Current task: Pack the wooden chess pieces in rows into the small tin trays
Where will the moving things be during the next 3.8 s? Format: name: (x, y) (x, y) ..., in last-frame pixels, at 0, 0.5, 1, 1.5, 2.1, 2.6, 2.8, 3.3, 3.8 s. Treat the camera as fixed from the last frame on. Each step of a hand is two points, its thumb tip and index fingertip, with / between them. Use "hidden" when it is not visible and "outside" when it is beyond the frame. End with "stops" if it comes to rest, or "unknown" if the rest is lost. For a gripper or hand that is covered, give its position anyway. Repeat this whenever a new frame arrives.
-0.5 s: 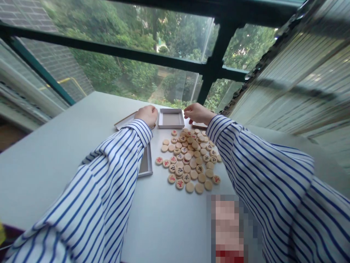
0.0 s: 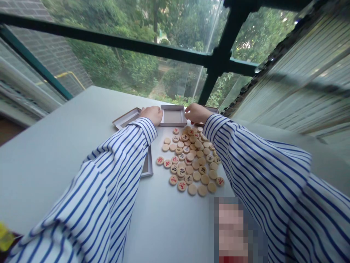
small square grey tray: (173, 115) (173, 114) (173, 108) (175, 103) (186, 99) (201, 102) (207, 102) (222, 106) (236, 120)
left hand: (162, 112)/(161, 114) (162, 111)/(161, 110) (160, 105)/(160, 102) (159, 103)/(162, 97) (172, 101)/(173, 93) (190, 104)/(189, 94) (196, 104)/(196, 95) (216, 111)/(215, 99) (234, 130)/(232, 116)
right hand: (186, 117)/(185, 114) (187, 119)/(185, 114) (188, 115)/(184, 109) (193, 111)/(190, 103) (208, 110)/(207, 96) (228, 117)/(223, 106) (236, 118)/(231, 107) (255, 127)/(251, 112) (277, 143)/(272, 125)

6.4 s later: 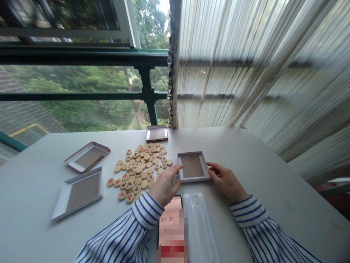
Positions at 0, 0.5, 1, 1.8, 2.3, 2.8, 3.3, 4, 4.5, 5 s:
left hand: (180, 181)/(184, 167) (179, 180)/(184, 168) (179, 180)/(186, 168) (178, 182)/(183, 168) (179, 183)/(184, 169) (180, 181)/(185, 179) (180, 181)/(184, 181) (181, 182)/(185, 178) (168, 168)/(169, 163) (160, 147)/(158, 142)
right hand: (210, 171)/(205, 164) (209, 171)/(205, 165) (210, 171)/(206, 166) (215, 177)/(213, 167) (212, 179)/(209, 168) (214, 181)/(207, 179) (213, 181)/(208, 182) (214, 181)/(208, 176) (218, 175)/(214, 168) (212, 158)/(208, 154)

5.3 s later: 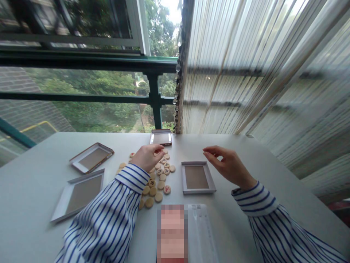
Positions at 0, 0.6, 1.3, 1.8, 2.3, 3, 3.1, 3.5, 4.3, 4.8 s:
round wooden chess piece with black character: (167, 164) (167, 164) (167, 164) (167, 165) (169, 162) (172, 157) (172, 157) (175, 157) (185, 168) (192, 177)
left hand: (165, 153)/(165, 150) (162, 164)/(165, 160) (165, 167)/(169, 162) (167, 167)/(170, 161) (167, 163)/(170, 159) (172, 159)/(172, 155) (172, 159)/(172, 155) (174, 160)/(174, 154) (185, 175)/(185, 167) (191, 182)/(191, 176)
right hand: (206, 154)/(203, 152) (185, 155)/(181, 153) (181, 160)/(177, 157) (182, 160)/(177, 156) (182, 159)/(177, 155) (184, 157)/(180, 153) (185, 157)/(181, 152) (190, 157)/(186, 152) (209, 172)/(203, 166) (206, 179)/(201, 174)

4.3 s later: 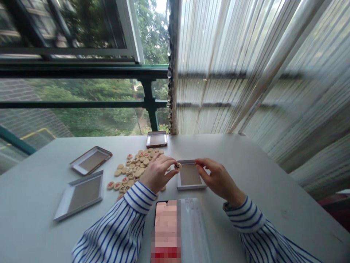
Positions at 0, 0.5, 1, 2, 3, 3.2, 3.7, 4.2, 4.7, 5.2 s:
round wooden chess piece with black character: (178, 166) (184, 173) (192, 172) (194, 169) (194, 170) (194, 170) (195, 171) (196, 171) (197, 173) (203, 172)
left hand: (178, 171)/(178, 165) (183, 178)/(184, 173) (191, 177)/(192, 173) (194, 172)/(195, 168) (192, 166)/(194, 170) (193, 167)/(194, 169) (196, 171)/(197, 172) (195, 170)/(197, 172) (197, 173)/(199, 172) (179, 165)/(178, 160)
right hand: (199, 167)/(193, 163) (197, 174)/(193, 170) (196, 174)/(192, 171) (198, 172)/(194, 167) (197, 174)/(193, 170) (197, 176)/(193, 169) (197, 174)/(195, 173) (197, 177)/(194, 169) (199, 178)/(196, 172) (205, 176)/(201, 172)

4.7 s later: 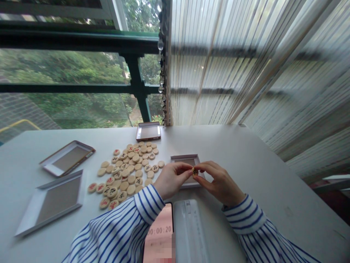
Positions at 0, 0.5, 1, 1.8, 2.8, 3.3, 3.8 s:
round wooden chess piece with black character: (195, 172) (202, 169) (199, 170) (199, 177) (199, 179) stops
left hand: (195, 172)/(197, 170) (174, 162)/(173, 156) (173, 167)/(170, 159) (174, 168)/(174, 159) stops
right hand: (197, 177)/(194, 170) (204, 174)/(200, 169) (201, 173)/(198, 173) (201, 179)/(199, 181) (202, 178)/(198, 179) (201, 179)/(198, 183) (202, 180)/(199, 184)

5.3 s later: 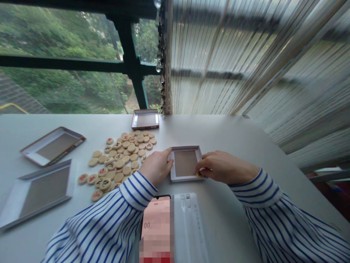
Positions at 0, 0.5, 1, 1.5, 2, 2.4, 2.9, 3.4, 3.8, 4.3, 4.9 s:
right hand: (204, 172)/(199, 175) (201, 172)/(198, 177) (201, 173)/(199, 178) (202, 173)/(198, 178) (202, 174)/(199, 178) (202, 174)/(199, 178) (203, 172)/(198, 177) (203, 173)/(199, 177) (203, 173)/(200, 177) (203, 173)/(200, 176) (208, 169)/(200, 163)

